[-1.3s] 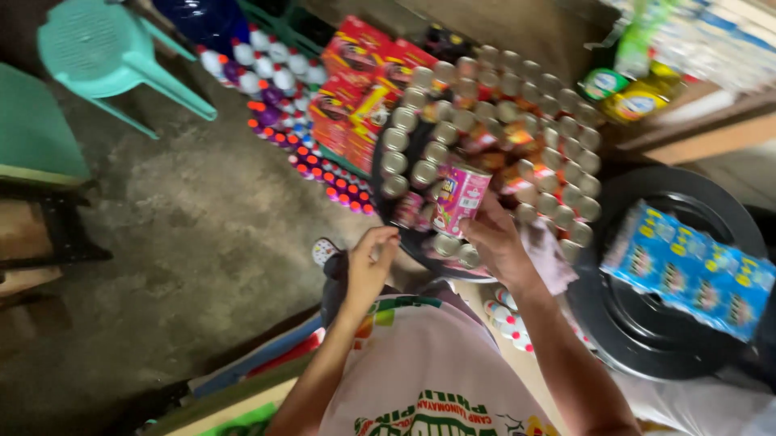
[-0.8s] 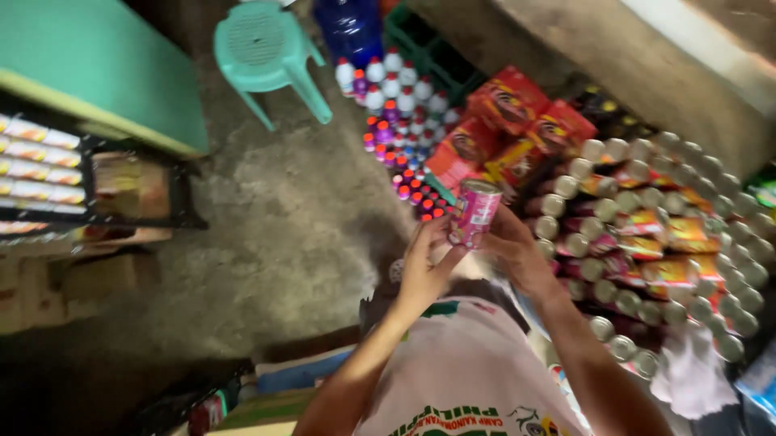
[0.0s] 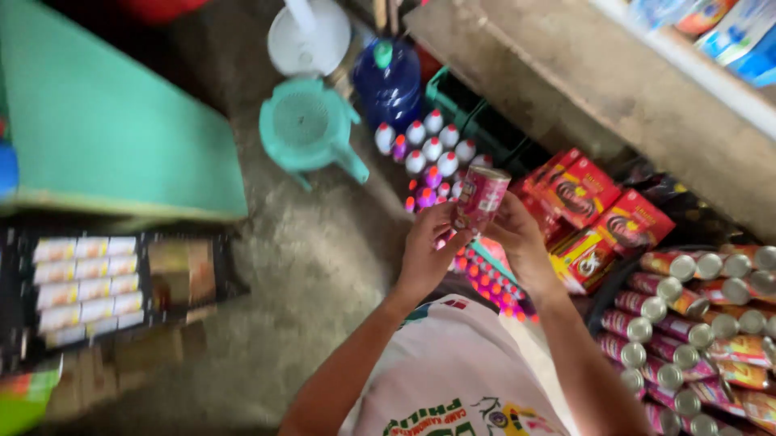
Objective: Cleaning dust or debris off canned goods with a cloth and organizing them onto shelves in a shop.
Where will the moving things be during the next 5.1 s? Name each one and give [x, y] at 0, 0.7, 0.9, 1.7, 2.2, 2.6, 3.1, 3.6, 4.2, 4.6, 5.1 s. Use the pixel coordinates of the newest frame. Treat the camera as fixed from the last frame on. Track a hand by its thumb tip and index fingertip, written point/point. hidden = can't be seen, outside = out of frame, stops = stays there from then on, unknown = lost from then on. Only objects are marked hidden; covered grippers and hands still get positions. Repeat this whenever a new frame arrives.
pink Bongga can: [480, 200] outside outside outside hidden hidden hidden hidden hidden hidden hidden
left hand: [467, 233]/[458, 210] outside outside outside outside outside outside outside outside outside outside
right hand: [482, 223]/[482, 194] outside outside outside unknown

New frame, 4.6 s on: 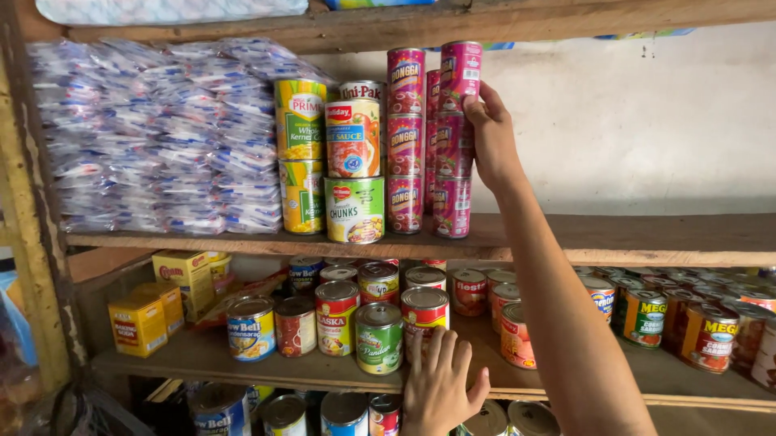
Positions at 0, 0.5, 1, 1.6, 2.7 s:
pink Bongga can: [460, 76] [464, 77] [461, 80] [453, 87] [443, 93]
pink Bongga can: [452, 207] [454, 208] [452, 208] [447, 200] [437, 200]
pink Bongga can: [455, 145] [457, 146] [453, 148] [445, 146] [436, 148]
right hand: [471, 96]/[467, 81] [443, 196]/[470, 189] [444, 206]/[469, 194] [442, 198]/[454, 194] [432, 194]/[450, 180]

